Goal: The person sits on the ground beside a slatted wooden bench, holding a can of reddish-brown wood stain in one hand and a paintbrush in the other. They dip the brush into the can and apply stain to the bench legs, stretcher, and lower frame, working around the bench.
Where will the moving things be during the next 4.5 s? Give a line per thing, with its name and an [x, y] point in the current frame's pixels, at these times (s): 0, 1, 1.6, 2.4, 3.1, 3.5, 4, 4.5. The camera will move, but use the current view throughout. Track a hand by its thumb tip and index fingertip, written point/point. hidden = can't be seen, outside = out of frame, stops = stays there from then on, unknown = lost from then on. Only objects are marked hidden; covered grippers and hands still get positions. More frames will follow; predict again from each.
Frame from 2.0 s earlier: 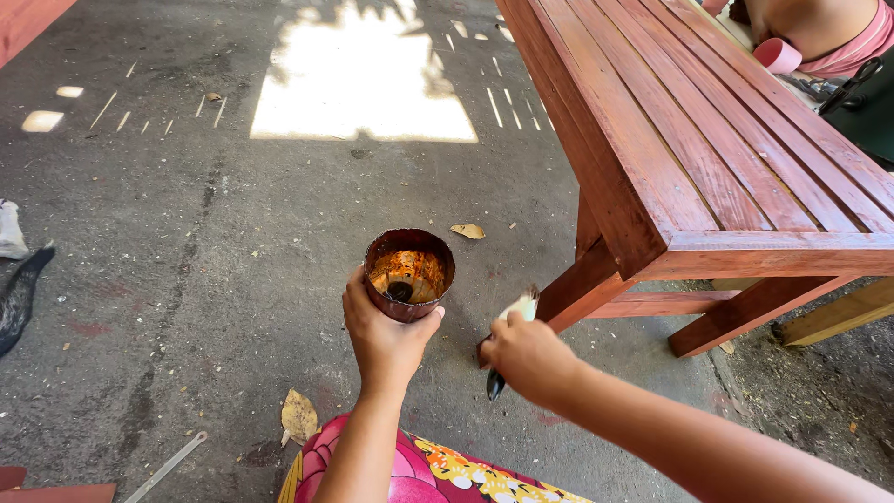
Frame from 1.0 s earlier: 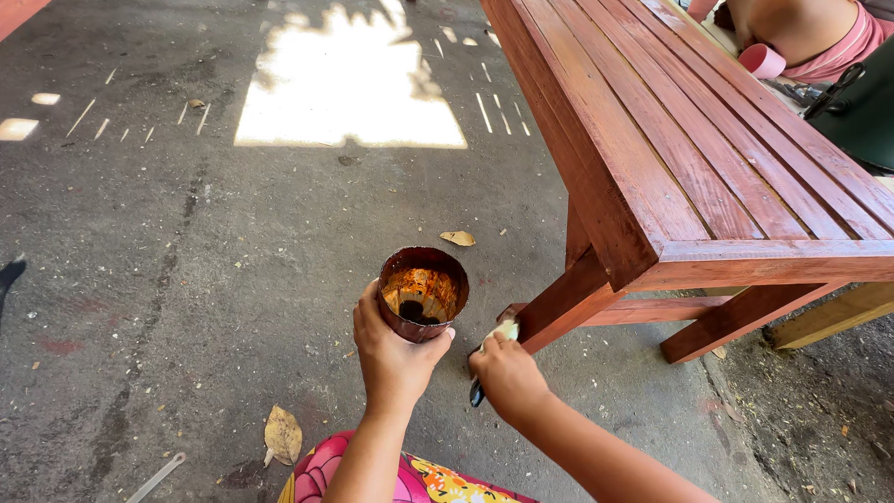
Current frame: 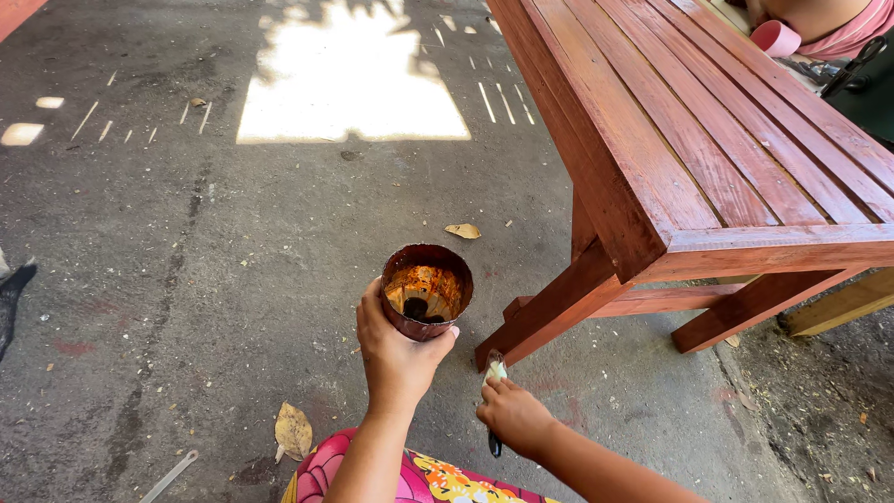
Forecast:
can of wood stain: [426, 291] [418, 292] [428, 287] [445, 292] [470, 313] [463, 325] [486, 331] [489, 329]
pale green paintbrush with black handle tip: [496, 386] [475, 367] [585, 313] [512, 403] [639, 391] [592, 368] [714, 361] [575, 413]
left hand: [452, 328]/[387, 279] [447, 327]/[379, 279] [457, 322]/[390, 273] [470, 329]/[412, 279] [495, 357]/[444, 296] [491, 367]/[436, 312] [506, 374]/[459, 309] [509, 374]/[464, 309]
right hand: [491, 420]/[491, 412] [485, 368]/[471, 374] [588, 366]/[576, 340] [517, 431]/[503, 416] [655, 390]/[648, 390] [614, 373]/[609, 364] [731, 383]/[736, 365] [594, 415]/[593, 407]

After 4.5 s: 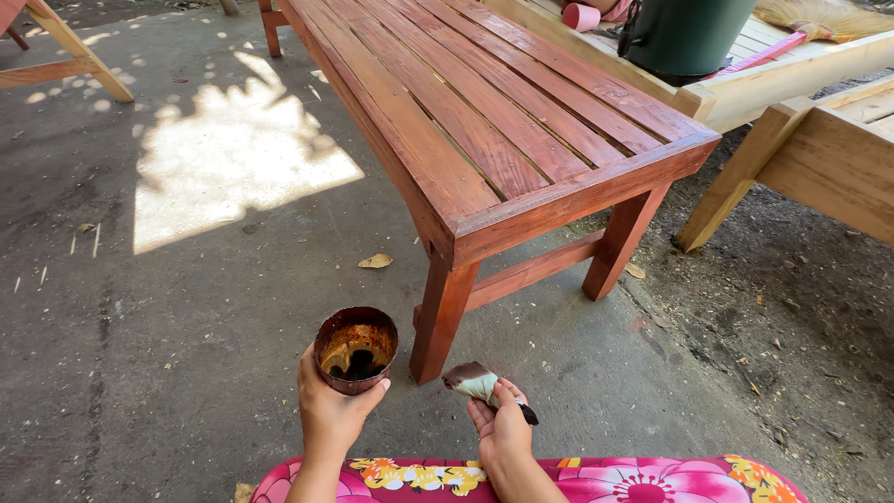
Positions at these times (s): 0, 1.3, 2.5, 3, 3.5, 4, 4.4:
can of wood stain: [355, 349] [357, 350] [430, 352] [532, 358] [606, 376] [586, 323] [608, 300]
pale green paintbrush with black handle tip: [486, 390] [497, 334] [576, 327] [560, 361] [608, 351] [603, 337] [659, 289]
left hand: [384, 380]/[327, 340] [384, 383]/[325, 340] [445, 389]/[400, 324] [530, 408]/[516, 318] [592, 417]/[597, 314] [589, 379]/[574, 287] [609, 346]/[583, 271]
right hand: [500, 385]/[501, 379] [521, 339]/[513, 329] [596, 340]/[595, 319] [560, 391]/[551, 355] [605, 388]/[591, 345] [609, 366]/[598, 338] [663, 305]/[653, 285]

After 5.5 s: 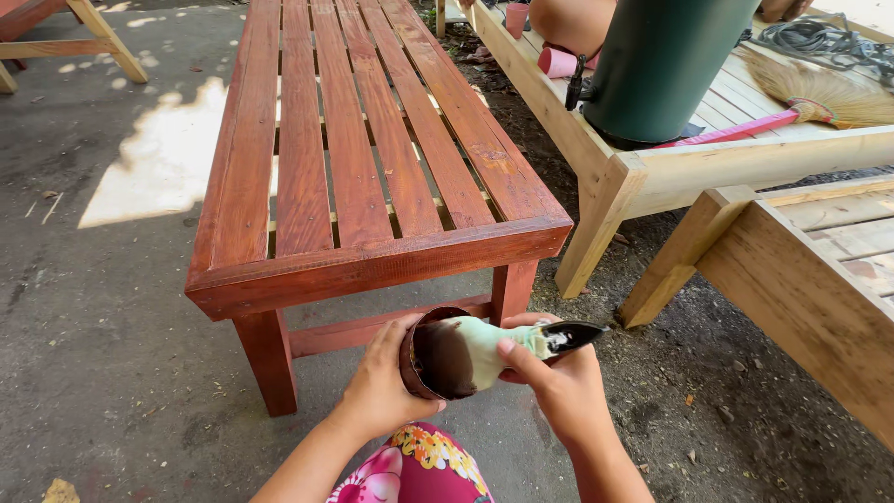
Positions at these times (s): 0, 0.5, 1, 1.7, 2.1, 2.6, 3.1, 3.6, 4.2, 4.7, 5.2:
can of wood stain: [436, 352] [471, 350] [444, 347] [407, 360] [406, 358] [426, 360] [423, 365] [431, 364] [431, 358] [445, 365] [465, 392]
pale green paintbrush with black handle tip: [503, 348] [568, 356] [579, 367] [525, 368] [520, 367] [554, 315] [547, 324] [540, 349] [571, 340] [587, 339] [478, 402]
left hand: [441, 403]/[421, 316] [477, 398]/[452, 321] [455, 391]/[419, 331] [418, 407]/[389, 334] [417, 404]/[389, 332] [437, 404]/[409, 341] [434, 408]/[407, 341] [443, 409]/[411, 339] [444, 400]/[413, 335] [446, 409]/[422, 336] [461, 430]/[455, 347]
right hand: [501, 345]/[502, 328] [593, 352]/[587, 346] [605, 373]/[596, 362] [541, 360]/[542, 357] [532, 358]/[535, 352] [573, 330]/[570, 310] [564, 350]/[565, 336] [563, 364]/[563, 350] [594, 368]/[591, 355] [613, 362]/[609, 337] [498, 423]/[465, 401]

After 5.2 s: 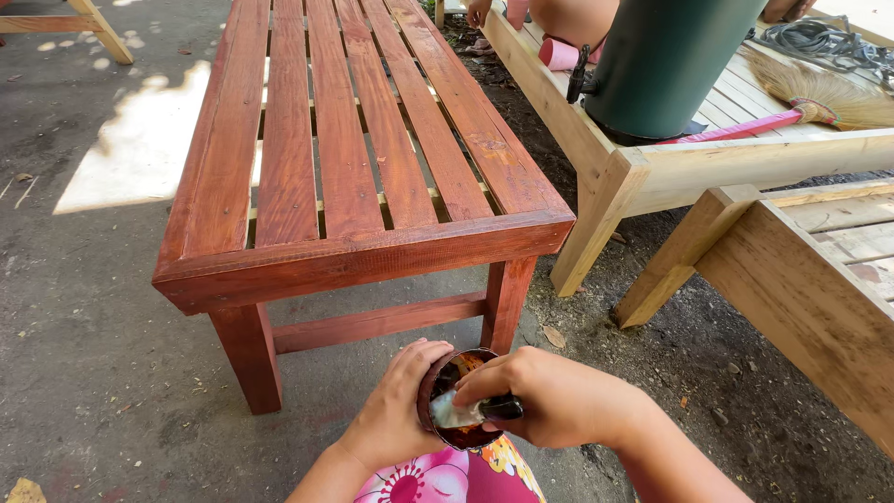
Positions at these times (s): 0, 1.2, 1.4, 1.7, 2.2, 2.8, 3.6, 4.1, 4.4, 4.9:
can of wood stain: [458, 397] [464, 355] [451, 346] [425, 348] [422, 351] [417, 351] [408, 359] [411, 363] [406, 364] [415, 361]
pale green paintbrush with black handle tip: [472, 409] [505, 367] [549, 344] [541, 338] [528, 353] [530, 370] [513, 366] [556, 344] [513, 369] [544, 359]
left hand: [453, 437]/[448, 348] [459, 402]/[441, 326] [456, 389]/[426, 323] [435, 389]/[400, 331] [430, 394]/[396, 332] [426, 391]/[393, 334] [418, 400]/[384, 339] [421, 403]/[386, 344] [418, 406]/[383, 346] [426, 402]/[392, 341]
right hand: [494, 433]/[458, 408] [533, 390]/[537, 371] [567, 369]/[584, 363] [552, 359]/[540, 376] [533, 362]/[531, 384] [534, 382]/[528, 400] [506, 362]/[508, 381] [567, 363]/[557, 380] [513, 373]/[514, 394] [545, 374]/[541, 395]

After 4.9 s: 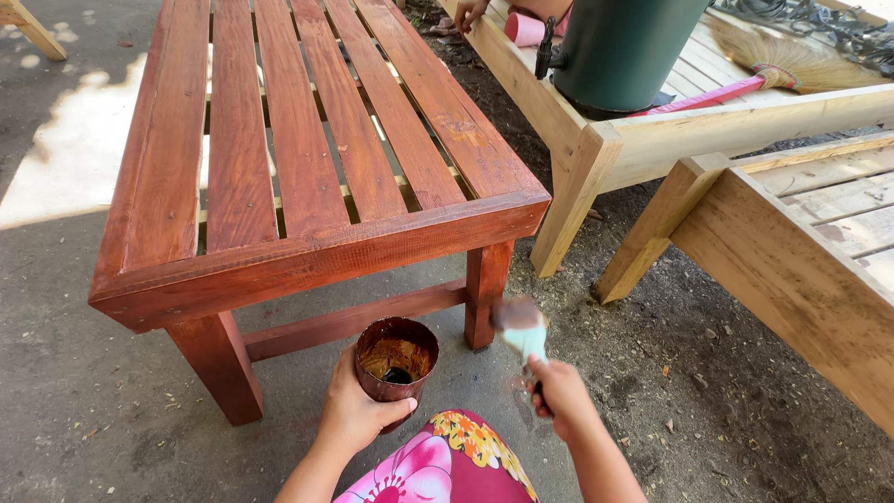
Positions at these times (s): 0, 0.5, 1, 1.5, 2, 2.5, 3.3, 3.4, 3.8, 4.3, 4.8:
pale green paintbrush with black handle tip: [528, 344] [539, 298] [520, 334] [542, 312] [499, 307] [501, 332] [517, 318] [511, 340] [522, 308] [512, 338] [520, 338]
right hand: [530, 359]/[527, 379] [550, 321]/[547, 346] [518, 342]/[529, 364] [559, 328]/[550, 343] [506, 326]/[495, 344] [506, 347]/[498, 364] [524, 333]/[513, 350] [516, 352]/[508, 372] [533, 324]/[522, 346] [517, 349]/[514, 372] [527, 346]/[519, 365]

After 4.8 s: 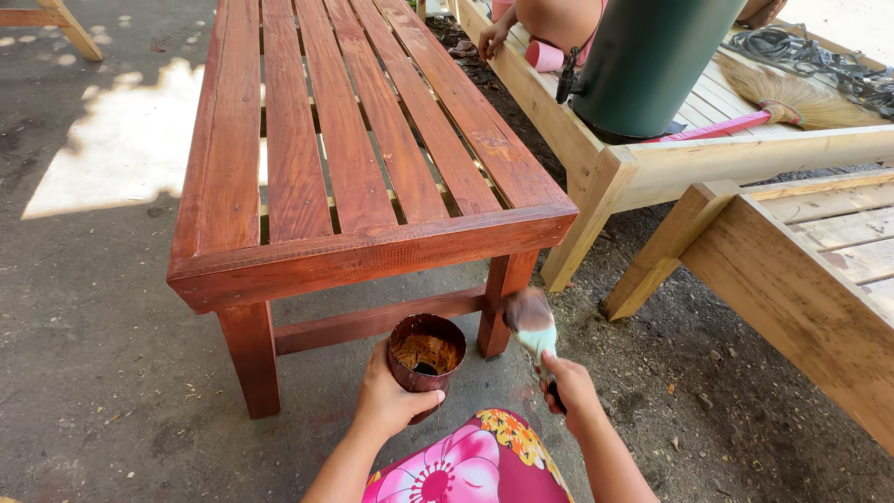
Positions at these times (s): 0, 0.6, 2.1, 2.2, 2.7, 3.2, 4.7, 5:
can of wood stain: [426, 354] [389, 370] [451, 387] [453, 379] [449, 361] [412, 353] [393, 349] [389, 349]
pale green paintbrush with black handle tip: [539, 344] [506, 371] [452, 391] [453, 385] [453, 373] [420, 379] [486, 340] [497, 302]
left hand: [438, 395]/[400, 337] [403, 409]/[366, 355] [461, 417]/[446, 343] [458, 416]/[440, 343] [455, 408]/[433, 336] [430, 390]/[397, 335] [405, 385]/[362, 338] [400, 384]/[360, 339]
right hand: [546, 352]/[537, 370] [502, 366]/[505, 387] [483, 394]/[484, 388] [476, 386]/[462, 375] [452, 396]/[451, 367] [431, 403]/[412, 373] [481, 373]/[475, 365] [501, 340]/[490, 325]

